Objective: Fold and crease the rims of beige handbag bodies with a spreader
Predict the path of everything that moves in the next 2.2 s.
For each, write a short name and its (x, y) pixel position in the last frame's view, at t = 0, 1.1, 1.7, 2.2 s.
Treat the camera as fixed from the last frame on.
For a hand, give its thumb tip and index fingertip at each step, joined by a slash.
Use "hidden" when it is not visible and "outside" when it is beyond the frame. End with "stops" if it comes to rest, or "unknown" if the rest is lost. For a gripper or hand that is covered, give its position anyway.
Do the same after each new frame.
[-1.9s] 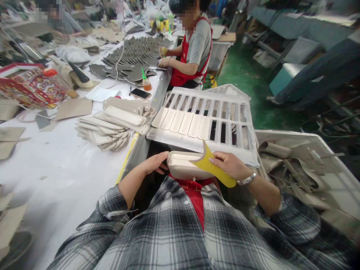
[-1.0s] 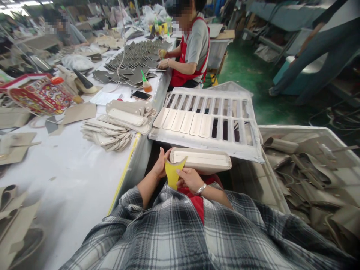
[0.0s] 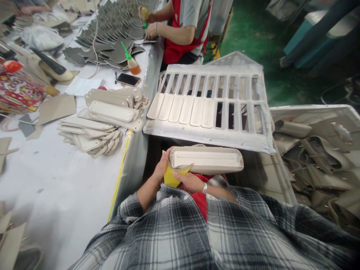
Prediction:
yellow plastic spreader: (172, 176) (179, 177) (184, 175) (230, 184)
left hand: (165, 149)/(177, 148) (179, 152)/(178, 149) (194, 148)/(186, 149) (170, 153)/(173, 150)
right hand: (171, 173)/(166, 173) (178, 172)/(177, 179) (182, 178)/(183, 182) (230, 185)/(224, 188)

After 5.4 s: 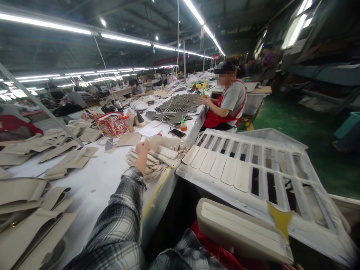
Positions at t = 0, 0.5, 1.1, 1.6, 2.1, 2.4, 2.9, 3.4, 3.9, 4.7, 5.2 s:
beige handbag body: (242, 232) (242, 232) (242, 232) (228, 214) (227, 215) (227, 214) (225, 214) (225, 214) (223, 214) (228, 247) (234, 251)
beige oblong base panel with studs: hidden hidden (252, 243) (238, 226) (237, 226) (239, 227) (238, 226) (241, 226) (239, 227) (241, 224) (238, 222)

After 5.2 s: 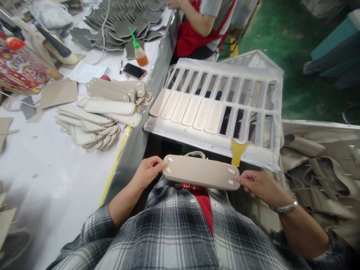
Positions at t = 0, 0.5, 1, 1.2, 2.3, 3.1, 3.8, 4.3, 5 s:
beige handbag body: (199, 182) (198, 183) (196, 184) (194, 179) (192, 175) (195, 178) (199, 178) stops
beige oblong base panel with studs: (201, 172) (199, 172) (197, 172) (195, 171) (193, 170) (195, 171) (200, 170) stops
left hand: (167, 163)/(161, 168) (166, 164)/(161, 170) (166, 166)/(161, 170) (166, 165)/(160, 170) (163, 166)/(157, 169) (169, 163)/(161, 161) (174, 178)/(177, 152) (175, 181)/(182, 160) (194, 184)/(194, 162)
right hand: (233, 176)/(243, 186) (231, 176)/(242, 186) (228, 168)/(238, 171) (178, 179)/(181, 156) (163, 178)/(167, 158) (164, 180)/(166, 156) (186, 183)/(185, 160) (195, 188)/(192, 161) (200, 187)/(198, 160)

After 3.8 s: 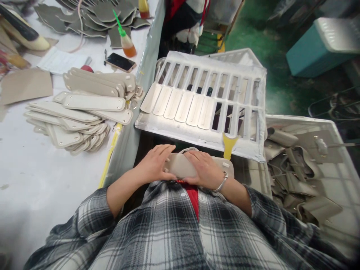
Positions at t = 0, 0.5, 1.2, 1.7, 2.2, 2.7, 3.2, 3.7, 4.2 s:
left hand: (172, 176)/(174, 149) (174, 179)/(180, 158) (192, 180)/(191, 159) (199, 181)/(197, 159) (216, 183)/(217, 161) (233, 181)/(231, 163) (232, 183)/(233, 161) stops
right hand: (185, 180)/(183, 157) (194, 184)/(189, 158) (199, 183)/(195, 157) (211, 184)/(207, 158) (236, 174)/(227, 160) (237, 172)/(229, 161) (234, 174)/(228, 160) (237, 168)/(227, 160) (234, 165)/(225, 160)

